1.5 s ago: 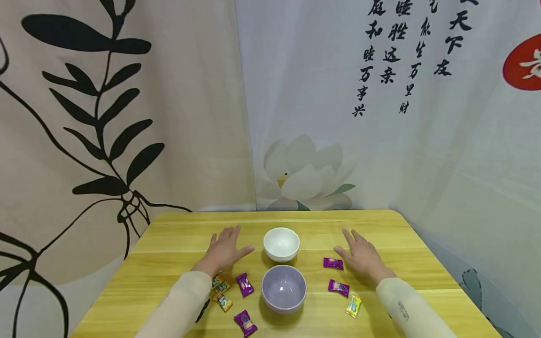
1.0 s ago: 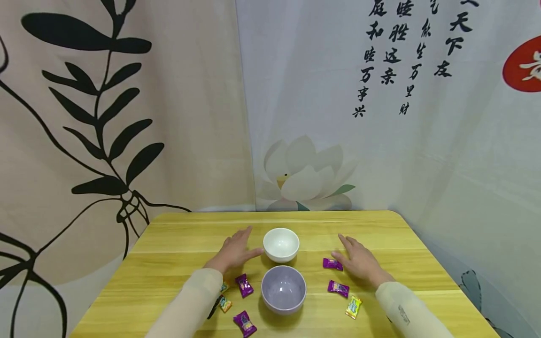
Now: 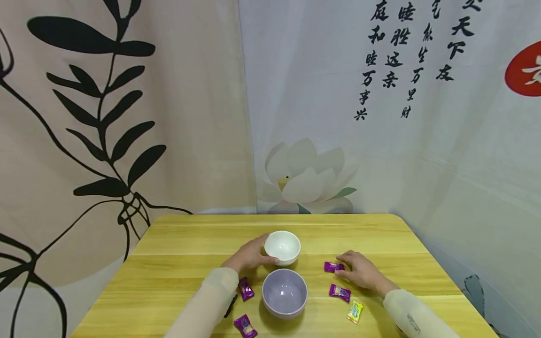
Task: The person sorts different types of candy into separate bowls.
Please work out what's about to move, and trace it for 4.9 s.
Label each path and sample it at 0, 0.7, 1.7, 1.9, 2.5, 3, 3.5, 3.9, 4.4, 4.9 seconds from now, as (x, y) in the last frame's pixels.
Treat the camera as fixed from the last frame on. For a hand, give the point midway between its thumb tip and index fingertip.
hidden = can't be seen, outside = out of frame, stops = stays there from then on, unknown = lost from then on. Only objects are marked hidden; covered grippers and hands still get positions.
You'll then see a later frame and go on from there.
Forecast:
purple wrapped candy: (334, 268) (331, 265) (307, 241) (300, 239) (282, 255) stops
right hand: (331, 264) (328, 264) (304, 243) (297, 242) (282, 238) (297, 238) (312, 245) (324, 262) (336, 284) (335, 294)

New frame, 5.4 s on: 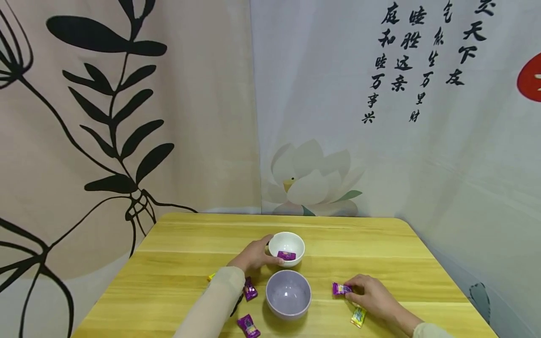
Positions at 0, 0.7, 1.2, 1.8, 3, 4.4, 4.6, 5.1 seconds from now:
purple wrapped candy: (342, 289) (318, 260) (302, 244) (283, 249) stops
purple wrapped candy: (250, 290) (250, 290) (250, 290) (250, 290) (250, 290) (253, 280) (256, 267) (268, 242)
right hand: (337, 289) (315, 262) (299, 246) (283, 236) (287, 248) stops

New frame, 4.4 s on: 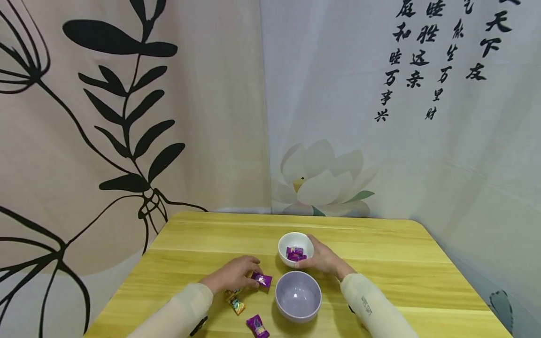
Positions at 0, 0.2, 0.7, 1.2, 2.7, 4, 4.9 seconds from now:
purple wrapped candy: (262, 280) (265, 267) (278, 242) (291, 233) (293, 250) stops
purple wrapped candy: (258, 327) (258, 327) (258, 327) (258, 327) (258, 327) (259, 328) (258, 292)
left hand: (256, 279) (259, 268) (273, 244) (284, 235) (260, 293) (253, 325) (252, 292)

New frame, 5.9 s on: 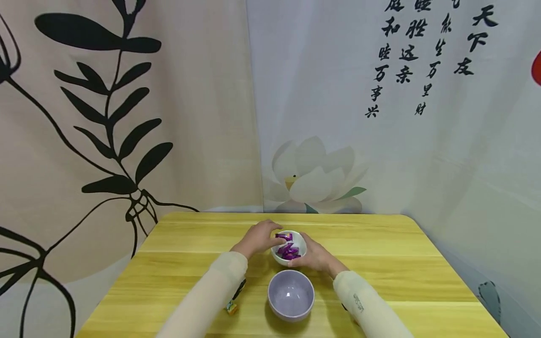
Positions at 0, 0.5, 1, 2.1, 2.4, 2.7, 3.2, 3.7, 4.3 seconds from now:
left hand: (278, 235) (261, 232) (236, 242) (217, 268) (240, 269) (267, 282) (278, 289) (281, 293) (282, 292)
right hand: (286, 248) (287, 247) (289, 247) (288, 247) (288, 246) (289, 246) (297, 240) (332, 251) (358, 303)

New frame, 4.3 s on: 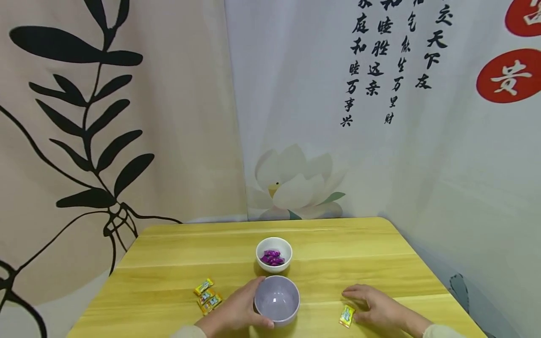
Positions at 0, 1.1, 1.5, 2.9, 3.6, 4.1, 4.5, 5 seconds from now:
yellow wrapped candy: (347, 315) (319, 295) (298, 281) (274, 313) stops
yellow wrapped candy: (203, 286) (203, 286) (203, 286) (203, 286) (203, 286) (204, 287) (204, 286) (212, 275)
left hand: (267, 298) (267, 301) (266, 300) (256, 290) (199, 277) (195, 288) (195, 288) (205, 278)
right hand: (340, 304) (314, 295) (294, 282) (277, 297) stops

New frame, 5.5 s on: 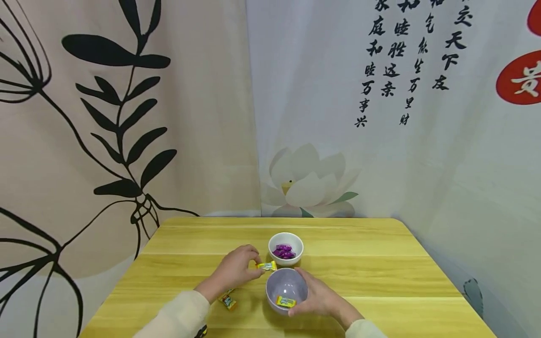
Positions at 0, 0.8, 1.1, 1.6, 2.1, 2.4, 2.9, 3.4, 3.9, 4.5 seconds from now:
yellow wrapped candy: (267, 267) (286, 292) (286, 292) (286, 292) (286, 292) (286, 292) (286, 292) (286, 292) hidden hidden
yellow wrapped candy: (220, 284) (220, 284) (220, 284) (220, 284) (221, 283) (220, 283) (215, 275) (265, 270) (287, 291) (287, 291)
left hand: (257, 270) (279, 281) (253, 274) (215, 276) (213, 286) (212, 287) (211, 277) (255, 274) (256, 273) (218, 278)

